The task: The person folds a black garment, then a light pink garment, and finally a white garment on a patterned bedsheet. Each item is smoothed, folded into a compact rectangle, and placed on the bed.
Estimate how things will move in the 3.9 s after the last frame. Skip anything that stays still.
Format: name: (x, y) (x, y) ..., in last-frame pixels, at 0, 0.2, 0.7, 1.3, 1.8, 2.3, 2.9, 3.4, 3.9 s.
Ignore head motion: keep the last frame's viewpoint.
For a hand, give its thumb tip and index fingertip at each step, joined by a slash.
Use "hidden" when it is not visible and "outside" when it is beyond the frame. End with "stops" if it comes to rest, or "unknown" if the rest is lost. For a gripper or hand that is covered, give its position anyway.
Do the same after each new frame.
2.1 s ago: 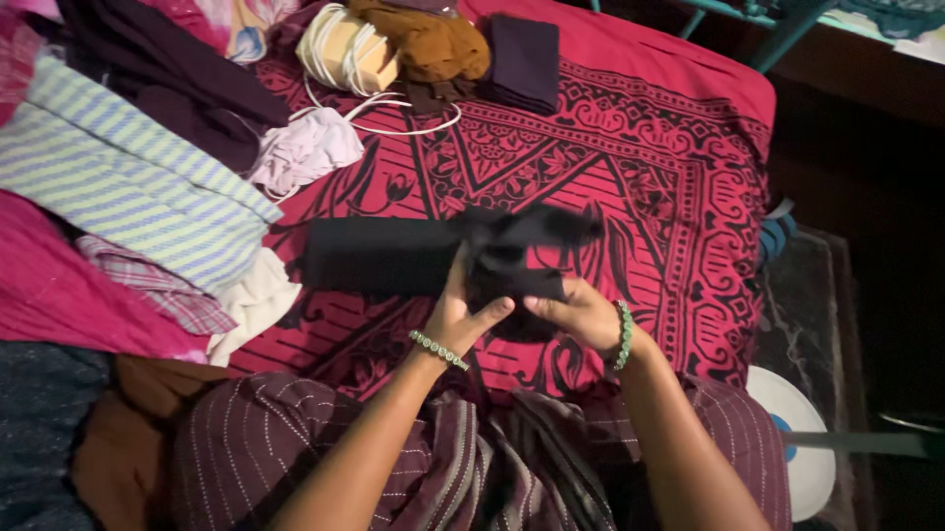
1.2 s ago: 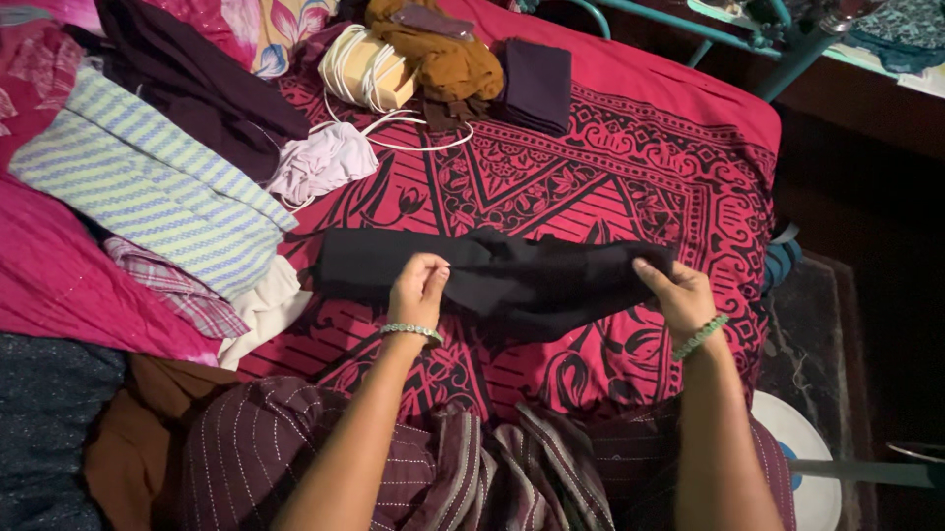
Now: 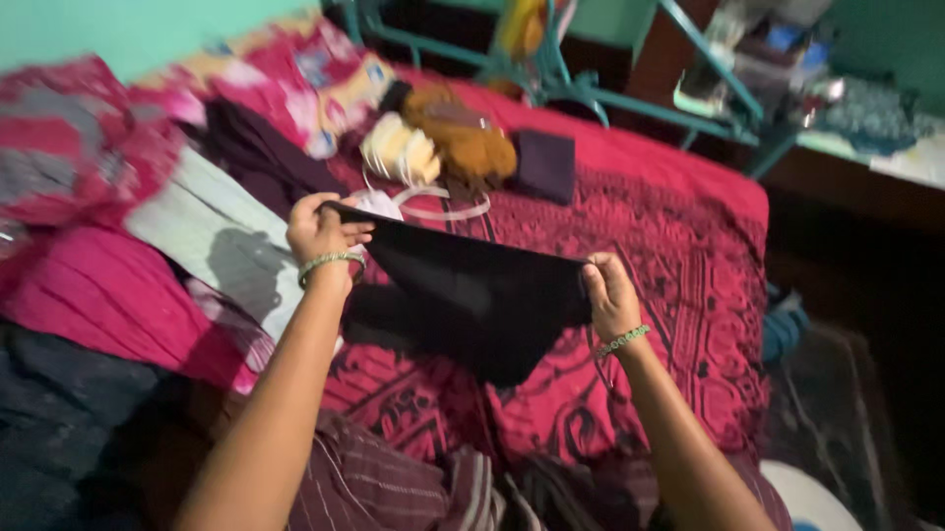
black garment: (465, 302) (452, 290) (467, 220) (552, 241) (504, 304) (472, 339) (484, 348) (450, 301) (456, 305)
left hand: (329, 208)/(332, 197) (296, 133)/(299, 122) outside outside (163, 188)/(159, 179) (134, 255)/(131, 247) (453, 220)/(442, 201) (528, 319)/(517, 275) (541, 329)/(540, 281)
right hand: (588, 267)/(586, 266) (578, 285)/(589, 256) (763, 195)/(764, 179) outside (840, 268)/(842, 252) (722, 491)/(686, 478) (600, 417)/(584, 403) (549, 319)/(548, 308) (557, 332)/(559, 308)

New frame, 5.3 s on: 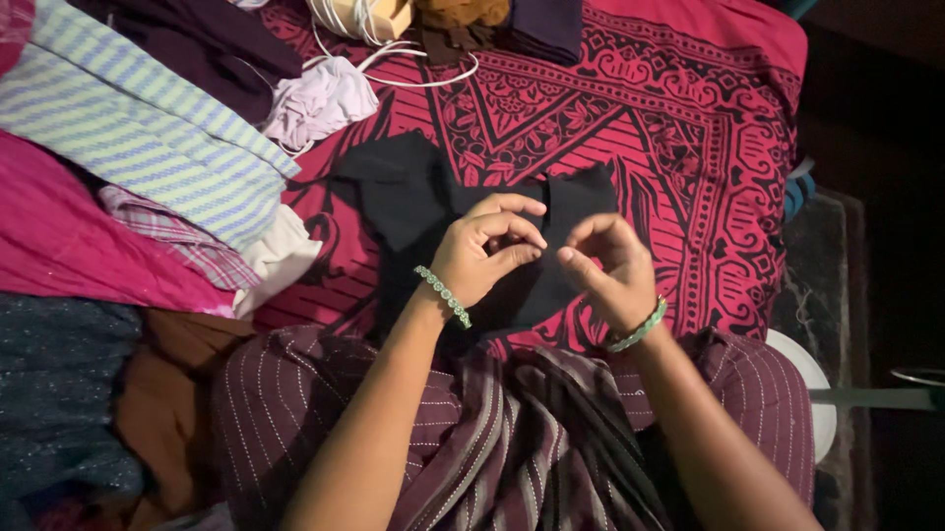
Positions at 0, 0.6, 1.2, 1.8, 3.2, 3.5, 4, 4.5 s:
black garment: (436, 229) (431, 223) (499, 261) (487, 224) (474, 232) stops
left hand: (538, 254)/(536, 245) (540, 248)/(539, 241) (486, 205)/(482, 201) (351, 159)/(339, 156) (331, 171)/(324, 170) (334, 171)/(327, 170) (323, 168)/(315, 167) (326, 168)/(319, 168)
right hand: (560, 259)/(577, 236) (551, 268)/(553, 254) (571, 251)/(578, 225) (643, 230)/(640, 211) (640, 213)/(626, 201) (602, 229)/(623, 213) (633, 221)/(635, 208) (629, 236)/(630, 225)

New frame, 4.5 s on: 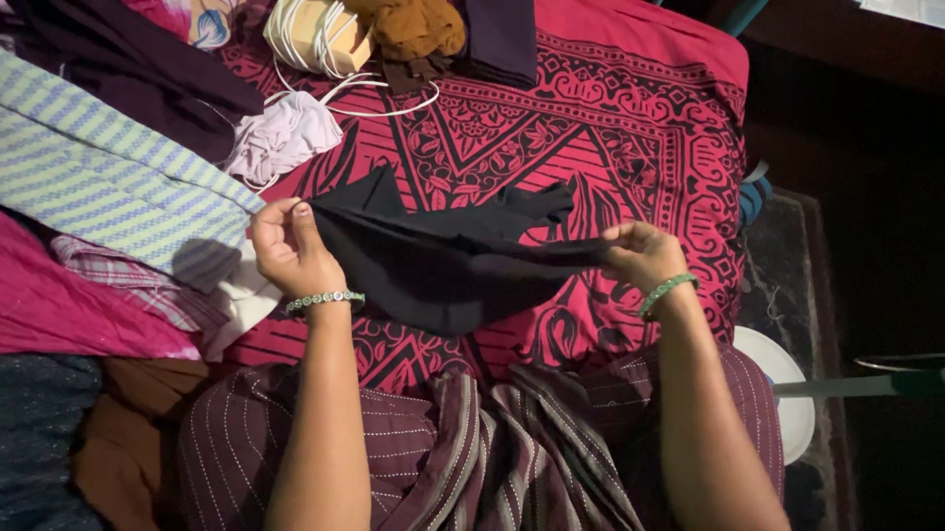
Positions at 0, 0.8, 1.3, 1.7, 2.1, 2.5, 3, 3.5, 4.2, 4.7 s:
black garment: (447, 258) (435, 258) (440, 248) (492, 125) (525, 3) (528, 50) (502, 101) (478, 219) (433, 294) (420, 254)
left hand: (302, 204)/(295, 205) (262, 204)/(254, 204) (249, 155)/(243, 155) outside unknown
right hand: (606, 246)/(606, 235) (592, 268)/(580, 263) (605, 225)/(631, 204) outside outside outside outside (725, 123)/(728, 92) (547, 435)/(503, 424) (460, 274)/(433, 256)

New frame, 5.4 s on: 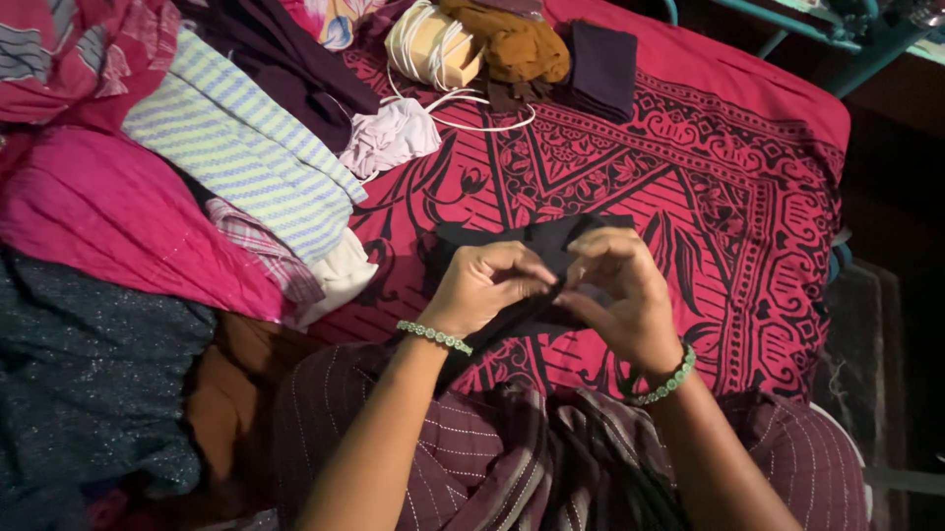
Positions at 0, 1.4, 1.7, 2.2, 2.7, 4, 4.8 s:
black garment: (524, 280) (555, 306) (576, 316) (694, 248) (836, 150) (800, 106) (600, 275)
left hand: (545, 290)/(548, 281) (644, 265)/(645, 260) (690, 251)/(684, 245) (848, 63)/(835, 42) (866, 18)/outside (519, 250)/(517, 231) (407, 188)/(401, 183)
right hand: (559, 300)/(587, 255) (625, 297)/(620, 276) (657, 282)/(648, 259) (843, 102)/(828, 82) outside outside (872, 232)/(864, 258)

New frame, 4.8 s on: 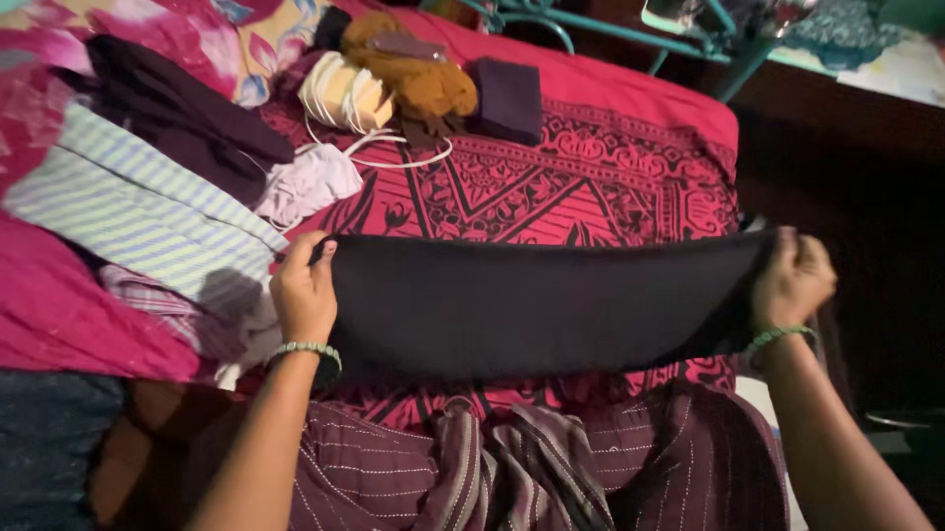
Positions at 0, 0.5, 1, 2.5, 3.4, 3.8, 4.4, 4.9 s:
black garment: (539, 307) (516, 302) (530, 299) (513, 304) (512, 306) (513, 308) (511, 306) (500, 294)
left hand: (331, 246)/(324, 242) (370, 251)/(363, 250) (428, 274)/(406, 243) (436, 299)/(420, 260) (432, 299)/(420, 263) (430, 301)/(419, 266) (435, 295)/(421, 260) (559, 310)/(539, 276)
right hand: (787, 232)/(784, 257) (676, 242)/(688, 252) (667, 241)/(689, 228) (589, 289)/(602, 252) (632, 281)/(646, 249) (632, 279)/(646, 247) (629, 280)/(643, 246) (620, 270)/(635, 235)

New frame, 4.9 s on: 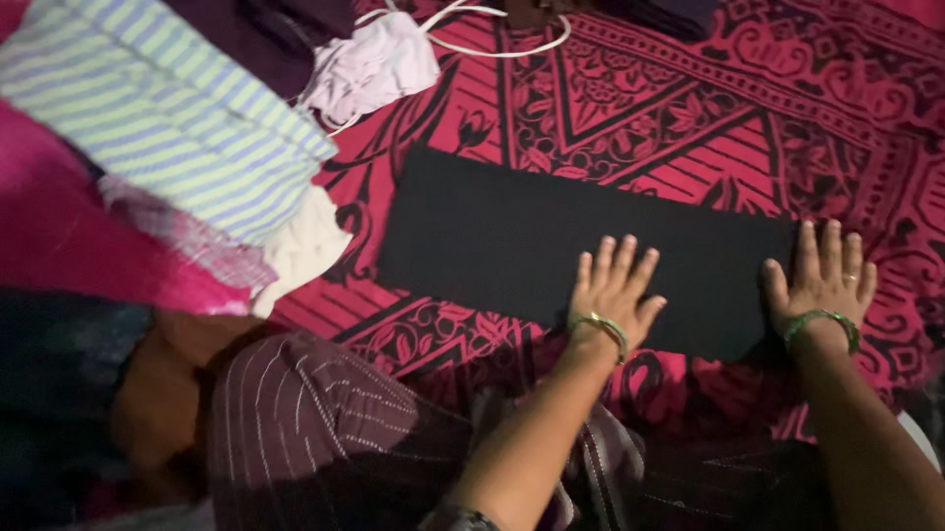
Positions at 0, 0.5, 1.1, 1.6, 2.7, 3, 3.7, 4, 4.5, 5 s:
black garment: (591, 251) (605, 253) (597, 248) (608, 242) (592, 245) (589, 249) (569, 248) (578, 250) (585, 220) (569, 286)
left hand: (662, 299)/(651, 247) (481, 249)/(463, 196) (472, 293)/(439, 196) (468, 282)/(445, 196) (474, 285)/(442, 191) (474, 284)/(442, 190) (423, 291)/(479, 249) (418, 268)/(463, 229) (380, 189)/(388, 172) (392, 167)/(380, 170)
right hand: (771, 263)/(816, 219) (766, 259)/(811, 217) (764, 244)/(805, 206) (443, 227)/(474, 183) (748, 250)/(797, 248) (780, 245)/(834, 249) (739, 348)/(731, 287) (761, 325)/(747, 287) (837, 307)/(832, 280) (914, 297)/(944, 304)

